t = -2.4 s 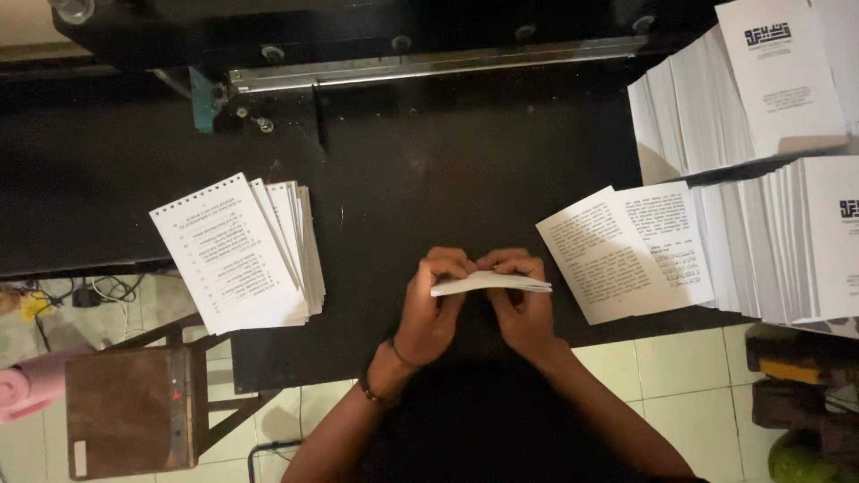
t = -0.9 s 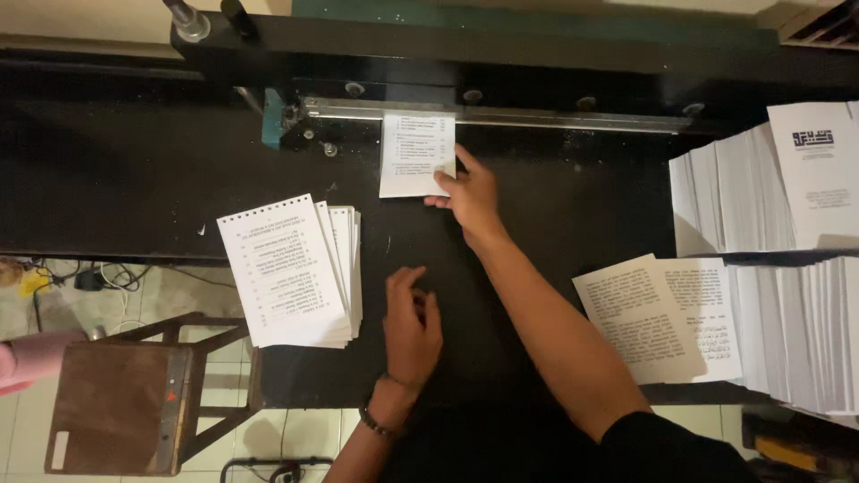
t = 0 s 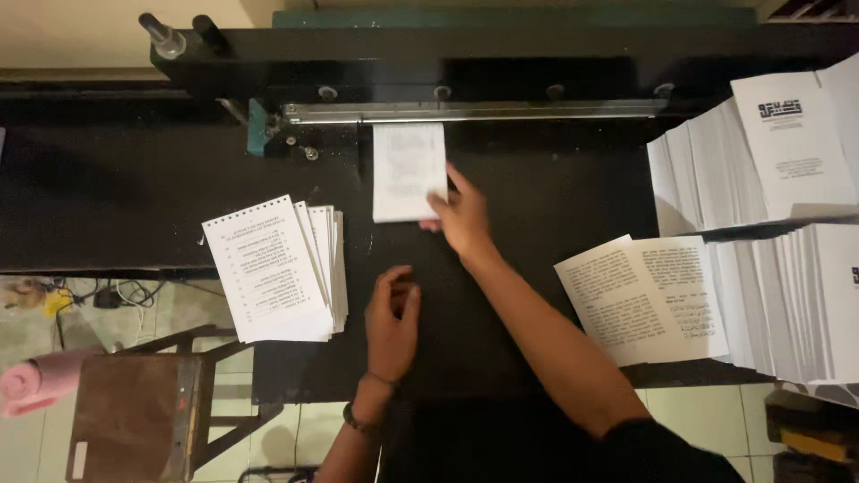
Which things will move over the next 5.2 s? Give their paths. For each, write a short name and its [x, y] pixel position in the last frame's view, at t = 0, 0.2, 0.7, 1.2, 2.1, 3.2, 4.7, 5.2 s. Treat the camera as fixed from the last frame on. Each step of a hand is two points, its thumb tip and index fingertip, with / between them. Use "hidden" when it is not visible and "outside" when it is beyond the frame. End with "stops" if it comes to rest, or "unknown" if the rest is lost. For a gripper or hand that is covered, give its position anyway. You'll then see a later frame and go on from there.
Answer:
bundle of printed pages: [408, 172] [438, 217] [240, 256] [282, 265] stops
bundle of printed pages: [644, 299] [644, 299] [644, 299] [637, 294] [678, 291] [667, 289] [502, 300] [498, 293]
left hand: [413, 289]/[409, 270] [420, 278]/[401, 258] [270, 342]/[278, 286] [334, 257]/[198, 239] [507, 332]/[512, 305] [537, 348]/[552, 330] [491, 308]/[480, 290] [488, 298]/[487, 280]
right hand: [428, 196]/[444, 164] [461, 253]/[481, 214] [492, 311]/[478, 286] [624, 299]/[684, 270] [642, 303]/[683, 273] [646, 306]/[689, 262] [494, 309]/[526, 289] [533, 290]/[516, 270]

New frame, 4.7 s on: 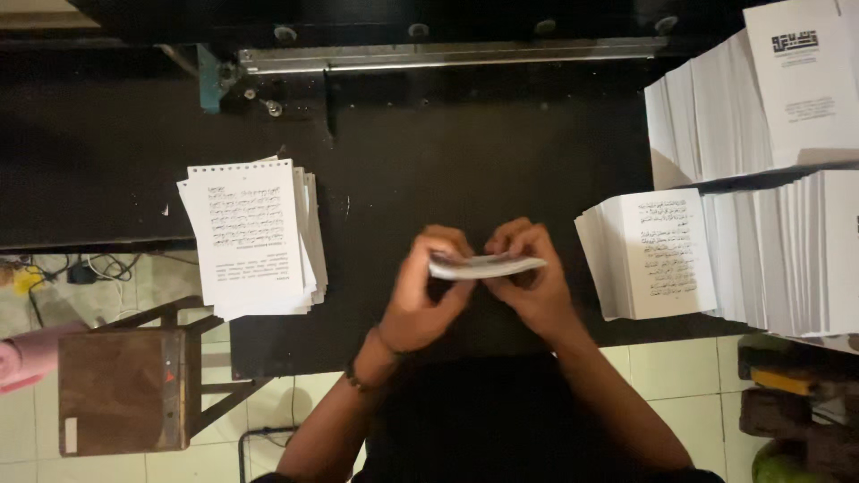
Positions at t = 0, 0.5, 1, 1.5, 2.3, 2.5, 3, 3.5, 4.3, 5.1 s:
bundle of printed pages: [487, 266] [483, 258] [488, 259] [491, 265] [431, 190] [393, 136] [369, 104] [366, 104] [367, 107] [250, 233]
left hand: [475, 277]/[463, 258] [471, 266]/[469, 247] [450, 262]/[440, 257] [462, 262]/[459, 261] [394, 238]/[375, 216] [390, 252]/[383, 235] [400, 259]/[394, 238] [410, 260]/[398, 240] [406, 229]/[394, 208] [353, 292]/[285, 244]
right hand: [478, 276]/[512, 255] [519, 256]/[501, 236] [486, 268]/[510, 257] [476, 265]/[497, 257] [457, 218]/[470, 176] [415, 162]/[431, 122] [387, 123]/[398, 86] [388, 124]/[403, 88] [389, 129]/[405, 88] [505, 307]/[490, 283]

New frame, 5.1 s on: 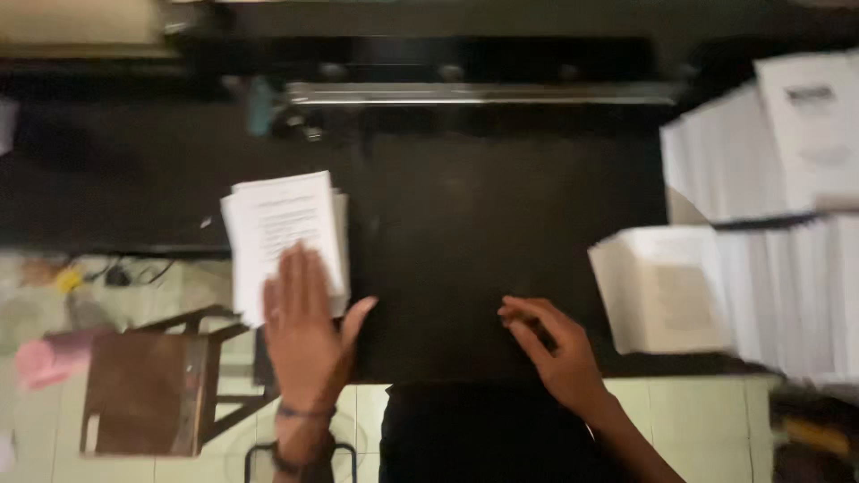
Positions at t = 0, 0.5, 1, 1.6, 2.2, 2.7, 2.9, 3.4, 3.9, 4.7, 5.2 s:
thick stack of printed pages: [658, 290] [669, 288] [632, 236] [634, 228] [621, 230] stops
bundle of printed pages: hidden hidden hidden hidden [636, 223] [578, 260] [534, 273] [513, 293] [522, 299] [486, 289] [489, 287]
left hand: [373, 301]/[315, 252] [593, 253]/[615, 218] [566, 208]/[579, 173] [586, 270]/[591, 212] [555, 266]/[577, 231] [545, 256]/[530, 212] [505, 276]/[503, 261] [490, 295]/[486, 284] [498, 294]/[495, 289] [465, 285]/[467, 252] [468, 280]/[479, 255]
right hand: [516, 325]/[503, 301] [663, 379]/[695, 329] [630, 334]/[674, 298] [663, 230]/[686, 234] [660, 239]/[699, 236] [609, 277]/[630, 273] [547, 296]/[574, 274] [514, 303]/[546, 295] [504, 295]/[529, 292] [533, 300]/[519, 290] [529, 289]/[511, 283]

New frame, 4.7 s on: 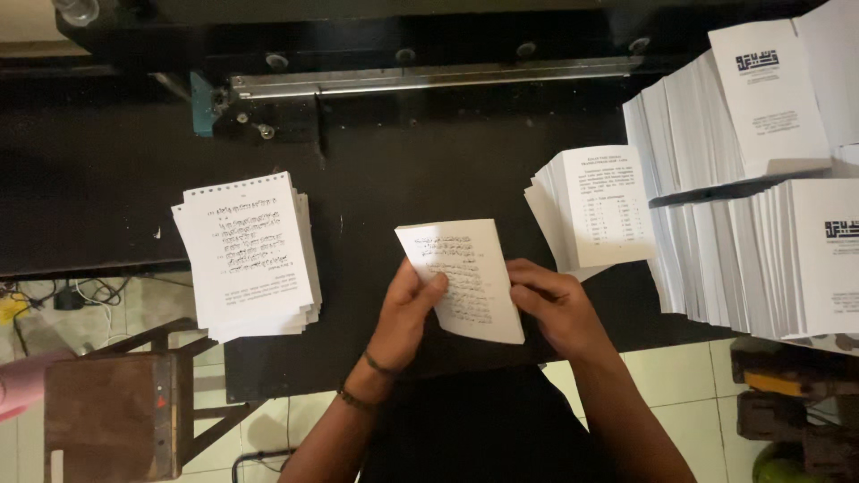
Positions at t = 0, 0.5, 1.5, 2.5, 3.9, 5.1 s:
bundle of printed pages: [460, 280] [463, 278] [473, 263] [484, 284] [356, 127] [457, 273]
left hand: [439, 277]/[438, 244] [441, 273]/[451, 246] [453, 271]/[445, 231] [457, 284]/[456, 283] [387, 272]/[384, 249] [435, 281]/[425, 252]
right hand: [508, 288]/[493, 278] [503, 277]/[485, 271] [665, 211]/[687, 179] [473, 284]/[494, 277] [378, 152]/[397, 120] [499, 271]/[477, 259]

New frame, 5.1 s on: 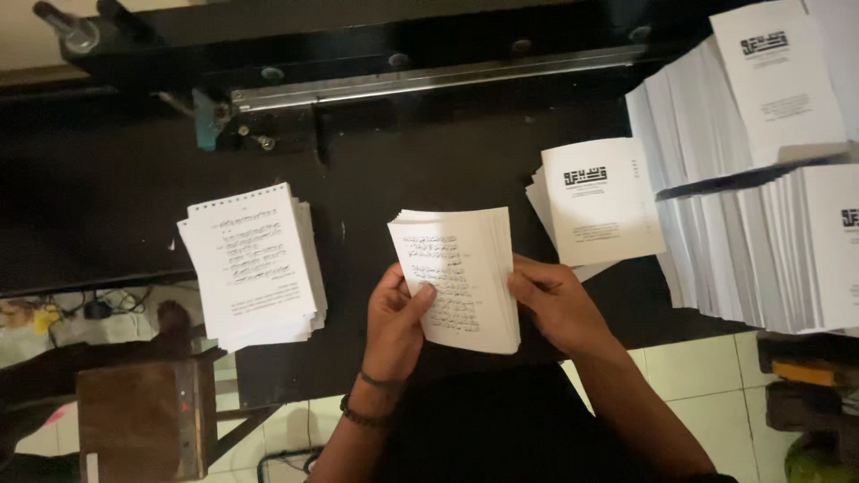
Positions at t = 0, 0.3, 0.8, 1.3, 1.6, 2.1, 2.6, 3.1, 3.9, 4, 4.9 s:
bundle of printed pages: [456, 279] [458, 268] [474, 280] [464, 279] [474, 281] [468, 259] [423, 236] [365, 137] [356, 133] [355, 134] [217, 270]
bundle of dense text pages: hidden [546, 244] [608, 201] stops
left hand: [435, 288]/[426, 259] [434, 277]/[432, 255] [453, 293]/[442, 282] [432, 290]/[416, 282] [451, 284]/[438, 285] [439, 273]/[437, 273] [400, 244]/[390, 223] [381, 263]/[376, 243] [398, 275]/[389, 255] [399, 276]/[389, 257] [250, 354]/[219, 308]
right hand: [498, 276]/[476, 265] [596, 245]/[588, 248] [480, 293]/[494, 245] [465, 287]/[494, 271] [461, 280]/[486, 272] [476, 272]/[479, 245] [447, 259]/[458, 218] [378, 163]/[397, 128] [369, 150]/[389, 116] [370, 150]/[390, 116] [478, 271]/[467, 244]

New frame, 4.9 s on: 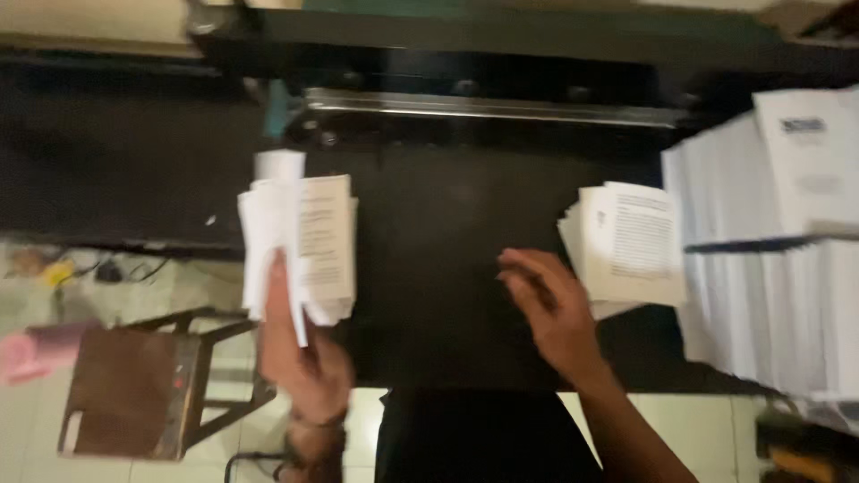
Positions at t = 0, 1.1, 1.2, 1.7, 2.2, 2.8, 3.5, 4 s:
bundle of dense text pages: [643, 243] [632, 235] [638, 231] [553, 273] [536, 282] [537, 283] [529, 290] [516, 283]
left hand: [305, 319]/[282, 274] [526, 293]/[542, 278] [547, 283]/[556, 260] [523, 273]/[517, 249] [530, 302]/[509, 258] [518, 288]/[513, 274] [509, 287]/[506, 283] [487, 287]/[487, 285]
right hand: [514, 282]/[506, 255] [654, 245]/[693, 247] [656, 247]/[703, 249] [552, 285]/[563, 260] [529, 293]/[566, 273] [552, 290]/[607, 248] [519, 291]/[542, 286] [515, 302]/[518, 284]

